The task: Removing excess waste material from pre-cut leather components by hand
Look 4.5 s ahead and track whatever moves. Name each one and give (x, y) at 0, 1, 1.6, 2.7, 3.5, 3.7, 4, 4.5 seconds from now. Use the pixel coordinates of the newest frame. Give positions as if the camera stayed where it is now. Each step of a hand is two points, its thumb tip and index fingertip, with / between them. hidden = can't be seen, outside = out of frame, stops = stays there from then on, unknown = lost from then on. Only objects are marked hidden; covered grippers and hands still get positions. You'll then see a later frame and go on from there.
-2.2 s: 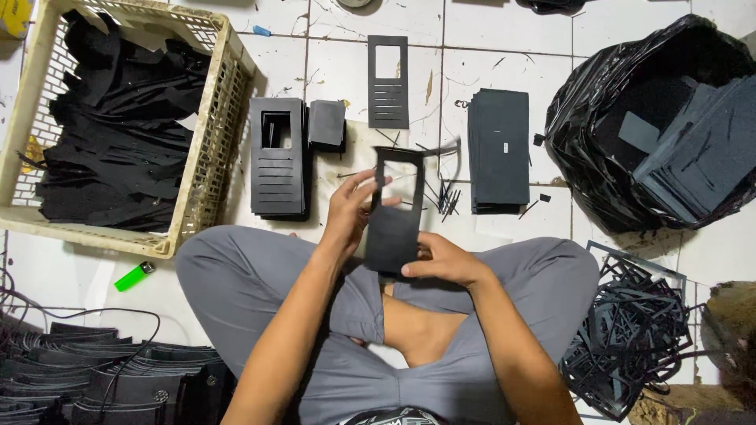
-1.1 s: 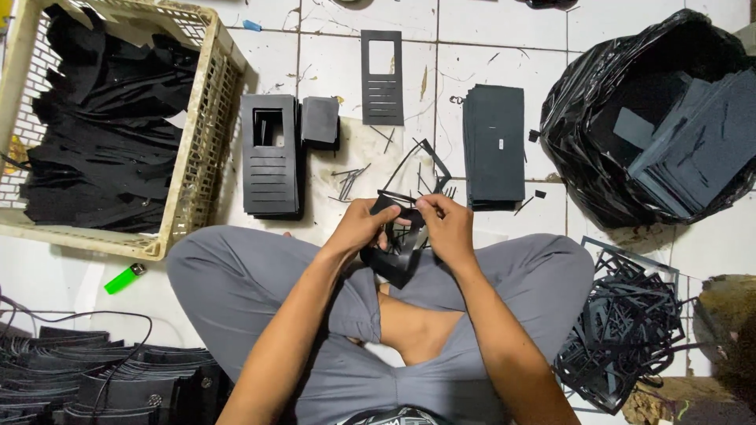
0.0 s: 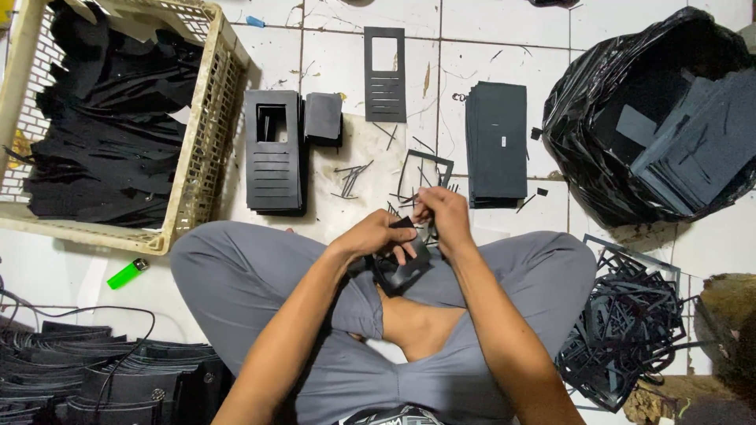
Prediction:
black slotted leather panel with window: (399, 260) (401, 203) (403, 197) (397, 206) (401, 200) stops
thin leather border offcut: (423, 198) (434, 182) stops
left hand: (413, 235)/(410, 243) (386, 192)/(390, 200) (399, 195)/(397, 198) (404, 202)/(404, 204) (399, 195)/(398, 197) (404, 198)/(400, 198) (400, 200)/(398, 202) (394, 193)/(396, 198)
right hand: (423, 190)/(418, 198) (413, 209)/(410, 202) (401, 208)/(406, 205) (404, 211)/(404, 211) (414, 201)/(411, 199) (413, 203)/(411, 201) (408, 208)/(407, 202) (412, 203)/(409, 196)

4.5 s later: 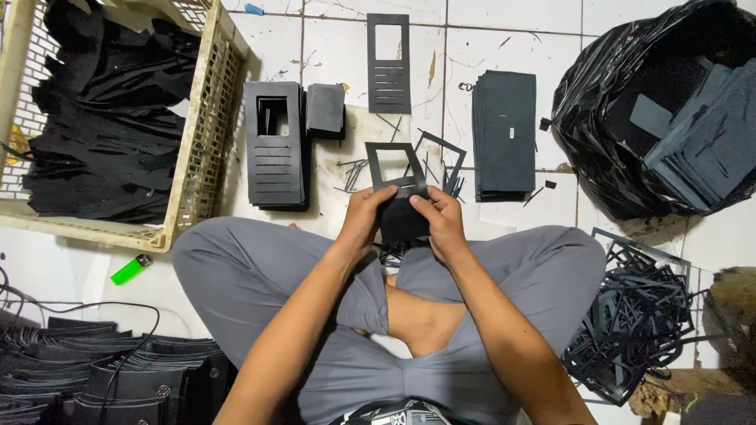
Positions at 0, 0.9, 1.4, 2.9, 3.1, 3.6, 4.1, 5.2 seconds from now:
black slotted leather panel with window: (399, 195) (407, 198) (407, 200) (399, 186) (395, 185) (392, 189) (403, 191) (396, 180)

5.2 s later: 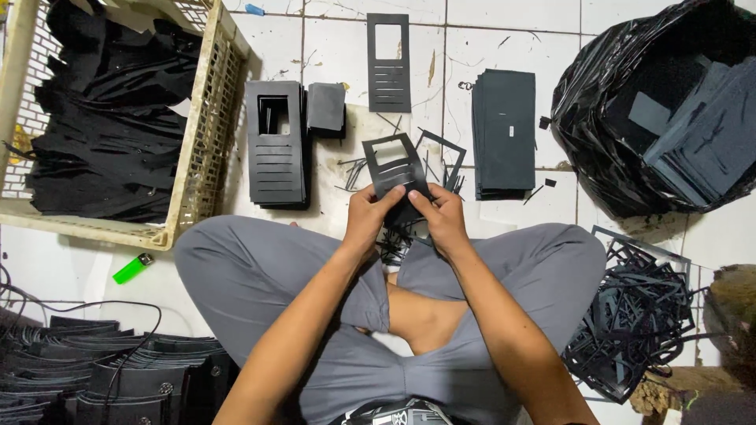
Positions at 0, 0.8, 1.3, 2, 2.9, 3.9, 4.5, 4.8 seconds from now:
left hand: (405, 187)/(400, 188) (408, 192)/(401, 197) (405, 189)/(403, 193) (405, 191)/(401, 194) (400, 189)/(401, 193) (407, 191)/(403, 191) (397, 181)/(397, 193) (400, 188)/(396, 203)

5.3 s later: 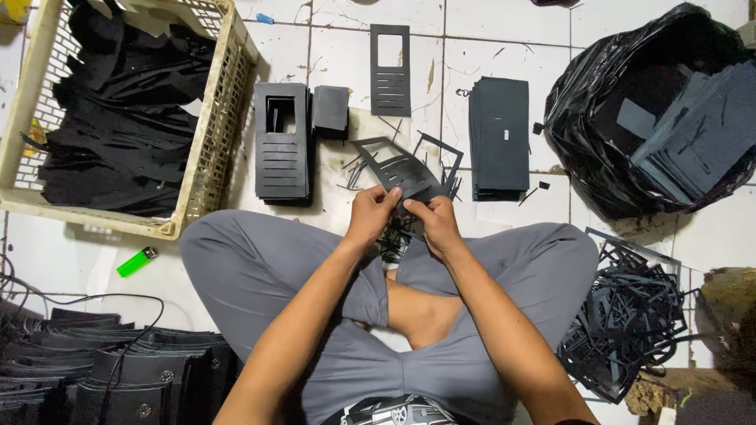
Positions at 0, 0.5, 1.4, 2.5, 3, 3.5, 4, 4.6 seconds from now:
black slotted leather panel with window: (400, 172) (408, 180) (403, 181) (397, 186) (396, 185) (395, 189) stops
left hand: (400, 192)/(397, 207) (404, 200)/(397, 213) (384, 177)/(390, 178) (379, 179)/(384, 181) (393, 179)/(385, 175) (402, 196)/(400, 202) (390, 184)/(403, 197) (413, 188)/(406, 206)
right hand: (407, 203)/(407, 197) (428, 197)/(423, 181) (415, 193)/(417, 169) (426, 186)/(416, 186) (431, 183)/(417, 185) (404, 198)/(400, 212) (408, 195)/(406, 186) (419, 193)/(414, 187)

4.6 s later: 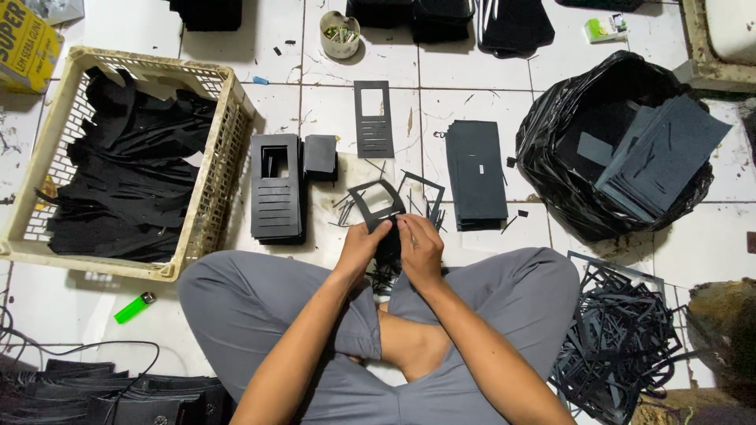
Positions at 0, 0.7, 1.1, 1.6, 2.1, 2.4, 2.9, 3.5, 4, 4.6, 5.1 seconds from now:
black slotted leather panel with window: (384, 221) (381, 226) (386, 221) (389, 224) (392, 224) (383, 224) (376, 231) (380, 205) (372, 203) (385, 204) (380, 208)
left hand: (396, 218)/(391, 235) (382, 220)/(379, 222) (398, 235)/(389, 237) (397, 237)/(388, 239) (396, 234)/(395, 227) (390, 244)/(390, 236) (382, 230)/(380, 234) (387, 217)/(381, 213) (379, 212)/(378, 215) (377, 207)/(379, 205) (377, 211)/(374, 207)
right hand: (400, 221)/(395, 216) (404, 227)/(399, 227) (400, 233)/(400, 226) (403, 235)/(403, 228) (411, 233)/(405, 224) (408, 241)/(419, 213) (386, 243)/(386, 239) (418, 213)/(415, 216) (416, 219)/(413, 222) (401, 217)/(399, 215) (396, 219)/(396, 218)

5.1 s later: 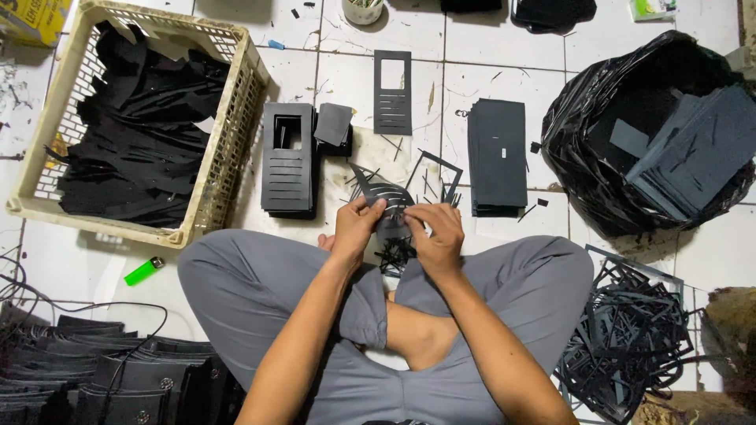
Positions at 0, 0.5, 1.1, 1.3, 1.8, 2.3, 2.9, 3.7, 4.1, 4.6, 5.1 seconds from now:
black slotted leather panel with window: (387, 201) (390, 197) (389, 194) (389, 198) (389, 197) (387, 199) (408, 214) (289, 163) (290, 164) (280, 167) (280, 167)
left hand: (384, 202)/(381, 197) (397, 217)/(393, 211) (387, 205)/(385, 198) (388, 206)/(387, 201) (390, 210)/(385, 208) (396, 217)/(390, 212) (388, 249)/(391, 240) (256, 187)/(243, 185) (256, 192)/(250, 197) (170, 283)/(166, 272) unknown
right hand: (405, 215)/(404, 214) (395, 219)/(393, 220) (409, 218)/(407, 213) (404, 221)/(412, 206) (407, 209)/(410, 209) (401, 213)/(404, 217) (435, 204)/(428, 198) (319, 157)/(323, 146) (305, 194)/(305, 173) (434, 217)/(432, 205) (500, 197)/(515, 183)

